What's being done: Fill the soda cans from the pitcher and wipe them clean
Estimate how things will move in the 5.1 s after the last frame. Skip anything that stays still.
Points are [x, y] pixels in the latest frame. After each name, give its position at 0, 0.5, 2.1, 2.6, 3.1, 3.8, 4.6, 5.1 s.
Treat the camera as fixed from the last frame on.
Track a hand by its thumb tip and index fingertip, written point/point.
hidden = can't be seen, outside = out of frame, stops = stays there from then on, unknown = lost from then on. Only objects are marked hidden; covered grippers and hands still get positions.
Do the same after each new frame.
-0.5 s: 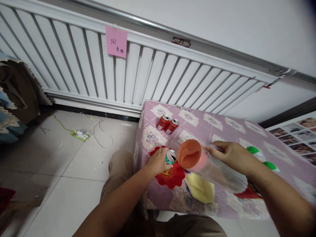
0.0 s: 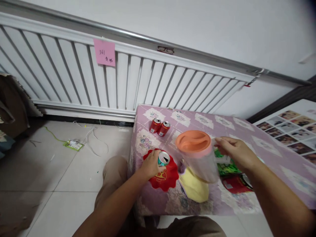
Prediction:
yellow cloth: [194, 187] [194, 187] [167, 163] [169, 161] [178, 155] [173, 157] [165, 161] [170, 159]

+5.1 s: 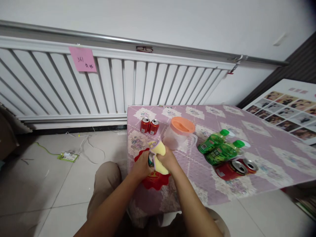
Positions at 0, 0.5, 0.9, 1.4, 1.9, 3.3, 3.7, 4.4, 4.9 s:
teal soda can: [151, 160] [150, 162] [152, 160] [150, 161] [151, 159] [170, 175] [175, 177] [173, 171] [172, 173]
yellow cloth: [159, 157] [158, 160] [163, 158] [157, 156] [162, 165] [191, 177] [200, 189] [197, 180] [196, 178]
left hand: [155, 168]/[153, 154] [156, 169]/[153, 152] [155, 167]/[154, 154] [155, 168]/[153, 154] [156, 167]/[154, 154] [172, 185]/[175, 163] [175, 187]/[178, 162] [179, 181]/[171, 156] [177, 183]/[175, 160]
right hand: [158, 154]/[156, 147] [157, 159]/[155, 149] [161, 155]/[159, 146] [155, 152]/[155, 145] [161, 163]/[162, 154] [182, 164]/[177, 158] [190, 172]/[175, 165] [188, 172]/[180, 165] [185, 174]/[185, 163]

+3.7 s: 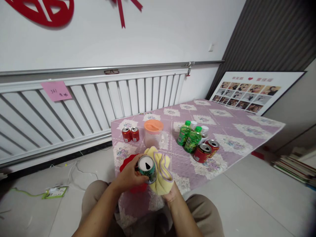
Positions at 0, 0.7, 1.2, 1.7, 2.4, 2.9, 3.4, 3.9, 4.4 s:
teal soda can: [147, 169] [148, 166] [146, 167] [147, 170] [148, 177] [139, 169] [143, 168] [159, 176] [198, 180]
yellow cloth: [160, 170] [161, 166] [159, 164] [158, 167] [158, 167] [168, 169] [169, 174] [172, 169] [172, 169]
left hand: [147, 177]/[148, 156] [155, 173]/[146, 153] [151, 174]/[148, 156] [148, 180]/[146, 157] [153, 192]/[152, 165] [143, 174]/[137, 155] [148, 173]/[141, 156] [163, 184]/[156, 163] [178, 179]/[177, 166]
right hand: [159, 162]/[149, 160] [160, 162]/[156, 159] [155, 164]/[158, 156] [157, 163]/[154, 160] [155, 161]/[155, 157] [167, 168]/[172, 159] [161, 181]/[162, 166] [158, 187]/[160, 165] [190, 184]/[198, 175]

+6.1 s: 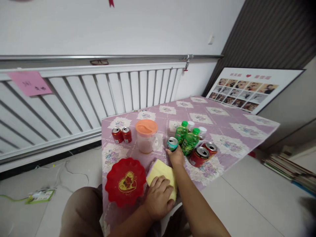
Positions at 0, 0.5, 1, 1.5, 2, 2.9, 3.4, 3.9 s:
yellow cloth: [162, 176] [155, 176] [151, 184] [155, 178] [155, 176] [157, 183] [157, 184] [161, 185]
small red soda can: [117, 136] [117, 136] [117, 136] [117, 136] [117, 134] [112, 147] [113, 165] [115, 167]
left hand: [174, 202]/[174, 189] [173, 198]/[170, 187] [151, 184]/[153, 178] [116, 141]/[109, 134] [121, 139]/[115, 131] [117, 152]/[113, 143] [118, 172]/[112, 159] [119, 174]/[115, 157]

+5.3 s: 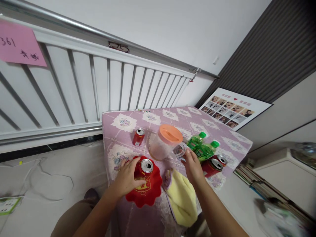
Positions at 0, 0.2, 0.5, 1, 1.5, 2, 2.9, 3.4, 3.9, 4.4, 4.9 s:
clear pitcher with orange lid: [165, 143] [165, 143] [165, 143] [183, 156] [185, 175] [181, 173] [179, 168] [177, 166] [176, 164] stops
right hand: [187, 149]/[183, 148] [183, 146]/[179, 149] [183, 142]/[182, 148] [205, 144]/[207, 153] [199, 155]/[202, 164] [188, 153]/[193, 161] [178, 151]/[185, 158] [174, 149]/[184, 156] [169, 149]/[181, 154] stops

